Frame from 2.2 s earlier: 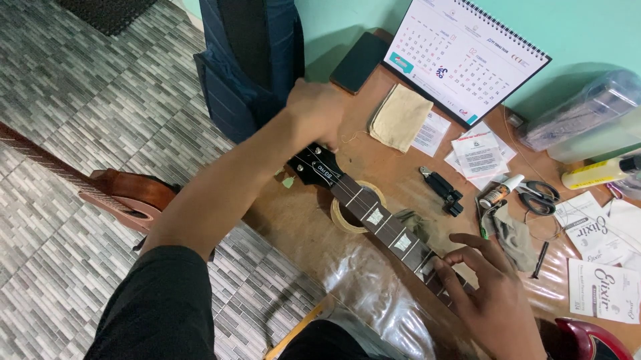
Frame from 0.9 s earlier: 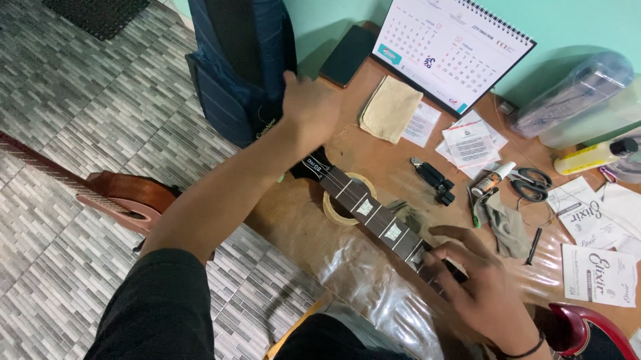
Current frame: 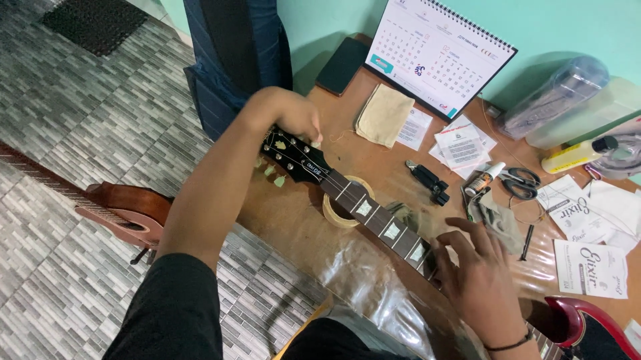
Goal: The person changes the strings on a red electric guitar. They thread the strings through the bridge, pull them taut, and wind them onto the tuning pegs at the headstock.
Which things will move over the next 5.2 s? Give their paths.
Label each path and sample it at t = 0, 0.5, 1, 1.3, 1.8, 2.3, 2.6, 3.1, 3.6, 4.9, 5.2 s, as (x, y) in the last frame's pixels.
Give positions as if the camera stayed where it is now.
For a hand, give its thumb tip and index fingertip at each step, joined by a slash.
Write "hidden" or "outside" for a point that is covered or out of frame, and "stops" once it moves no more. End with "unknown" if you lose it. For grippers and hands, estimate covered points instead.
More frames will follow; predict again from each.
left hand: (323, 138)/(312, 141) (245, 143)/(242, 150) (255, 163)/(248, 162) (254, 163)/(249, 167) (247, 161)/(249, 172) (247, 159)/(251, 179) (253, 163)/(250, 163) (255, 167)/(247, 162) (251, 165)/(247, 162) (442, 311)/(454, 290) (474, 321)/(469, 301)
right hand: (431, 252)/(434, 251) (365, 216)/(371, 216) (351, 186)/(352, 187) (354, 184)/(357, 186) (353, 185)/(354, 183) (344, 209)/(350, 208) (358, 204)/(361, 207) (278, 141)/(285, 141) (260, 138)/(268, 132) outside outside

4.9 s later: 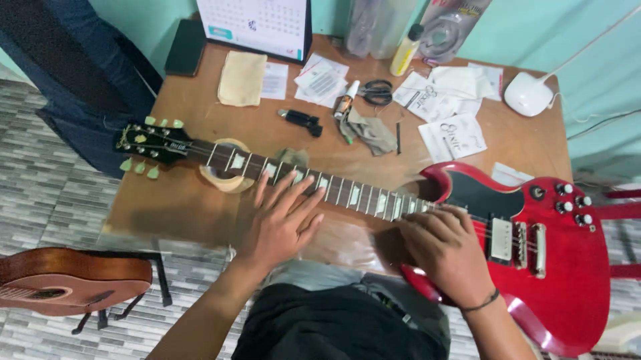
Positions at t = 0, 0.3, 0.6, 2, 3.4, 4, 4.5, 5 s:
thin metal guitar string: hidden hidden (473, 87) (430, 53) (503, 306) (550, 290) (594, 284) (555, 251)
left hand: (321, 213)/(324, 191) (348, 208)/(341, 195) (397, 116)/(380, 124) outside (458, 223)/(462, 221) (548, 334)/(544, 329) (574, 295)/(577, 287) (552, 261)/(551, 250)
right hand: (403, 235)/(398, 223) (432, 240)/(426, 226) (473, 248)/(469, 235) (509, 129)/(509, 134) outside (575, 315)/(569, 309) (614, 290)/(606, 295) (570, 259)/(569, 256)

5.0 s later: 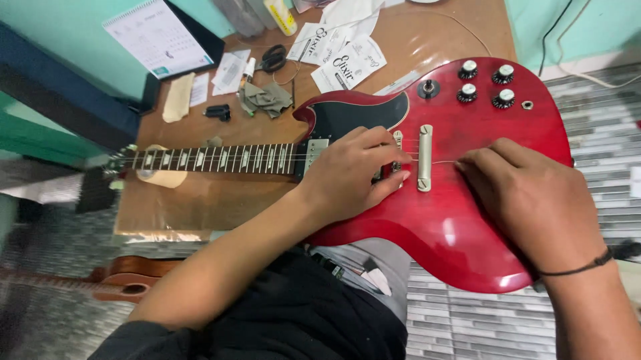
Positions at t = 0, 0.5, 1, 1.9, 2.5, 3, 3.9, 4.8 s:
thin metal guitar string: (444, 162) (459, 166) (450, 172) (440, 176) (444, 175) (443, 172) (444, 176) (461, 246)
left hand: (407, 175)/(409, 162) (422, 189)/(411, 172) (420, 188)/(422, 174) (421, 189)/(422, 175) (423, 185)/(424, 175) (423, 187)/(425, 173) (432, 186)/(432, 173) (433, 185)/(431, 172)
right hand: (464, 167)/(469, 164) (481, 168)/(485, 171) (465, 177)/(473, 181) (465, 179)/(467, 196) (455, 173)/(451, 177) (457, 171)/(450, 173) (458, 175)/(454, 182) (456, 177)/(450, 183)

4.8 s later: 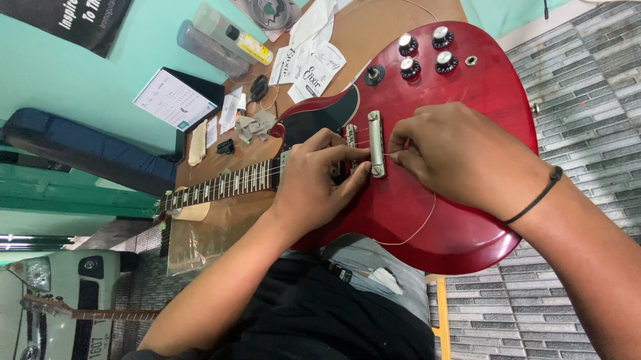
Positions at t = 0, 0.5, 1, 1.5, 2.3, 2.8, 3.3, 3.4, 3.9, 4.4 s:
thin metal guitar string: (421, 222) (415, 225) (410, 220) (344, 157) (261, 181) (241, 182) (240, 184) (198, 189) (258, 188) (297, 161)
left hand: (370, 165)/(369, 153) (369, 164)/(370, 155) (362, 162)/(360, 164) (275, 161)/(273, 168) (170, 179)/(170, 184) unknown
right hand: (397, 152)/(398, 159) (393, 155)/(388, 161) (404, 157)/(399, 139) (448, 172)/(435, 157) (428, 143)/(434, 138) (352, 159)/(350, 148) (358, 156)/(356, 149) (361, 156)/(360, 148) (372, 155)/(369, 145) (347, 162)/(348, 152)

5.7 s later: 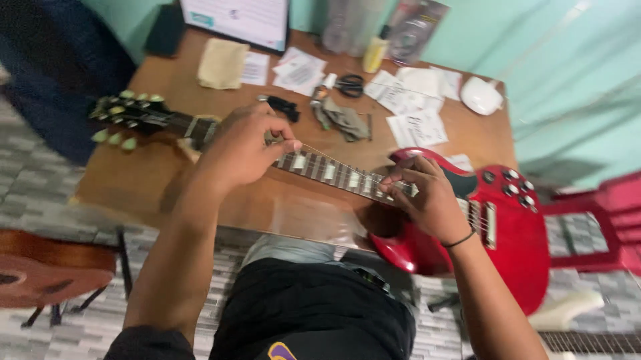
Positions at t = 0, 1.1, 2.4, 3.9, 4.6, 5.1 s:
thin metal guitar string: (339, 163) (115, 113) (78, 109) (77, 99) (106, 111) (117, 116)
left hand: (292, 148)/(287, 147) (80, 118)/(87, 115) (81, 116)/(85, 118) (69, 114)/(75, 110) (68, 120)/(77, 121) (107, 130)/(96, 124)
right hand: (385, 191)/(386, 185) (142, 114)/(147, 115) (72, 104)/(73, 104) (83, 111)/(95, 114) (95, 102)/(100, 105) (107, 100)/(113, 103)

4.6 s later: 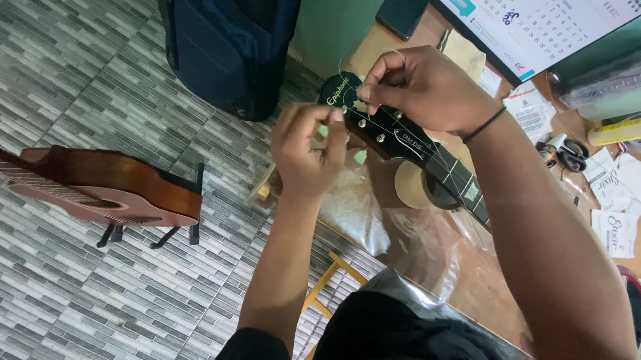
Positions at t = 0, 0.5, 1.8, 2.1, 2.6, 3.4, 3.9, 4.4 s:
thin metal guitar string: (369, 112) (364, 114) (364, 116) (366, 117) (375, 145) (371, 155) (383, 160) (385, 163)
left hand: (338, 116)/(338, 116) (355, 134)/(350, 125) (370, 134)/(361, 128) (360, 133)/(360, 134) (364, 194)/(369, 189) (369, 221)/(376, 212) (401, 233)/(407, 220) (399, 243)/(403, 230)
right hand: (362, 94)/(364, 100) (362, 89)/(368, 96) (361, 114)/(376, 122) (364, 108)/(372, 106) (387, 124)/(377, 105) (369, 117)/(369, 112) (371, 117)/(372, 119) (381, 121)/(377, 118)

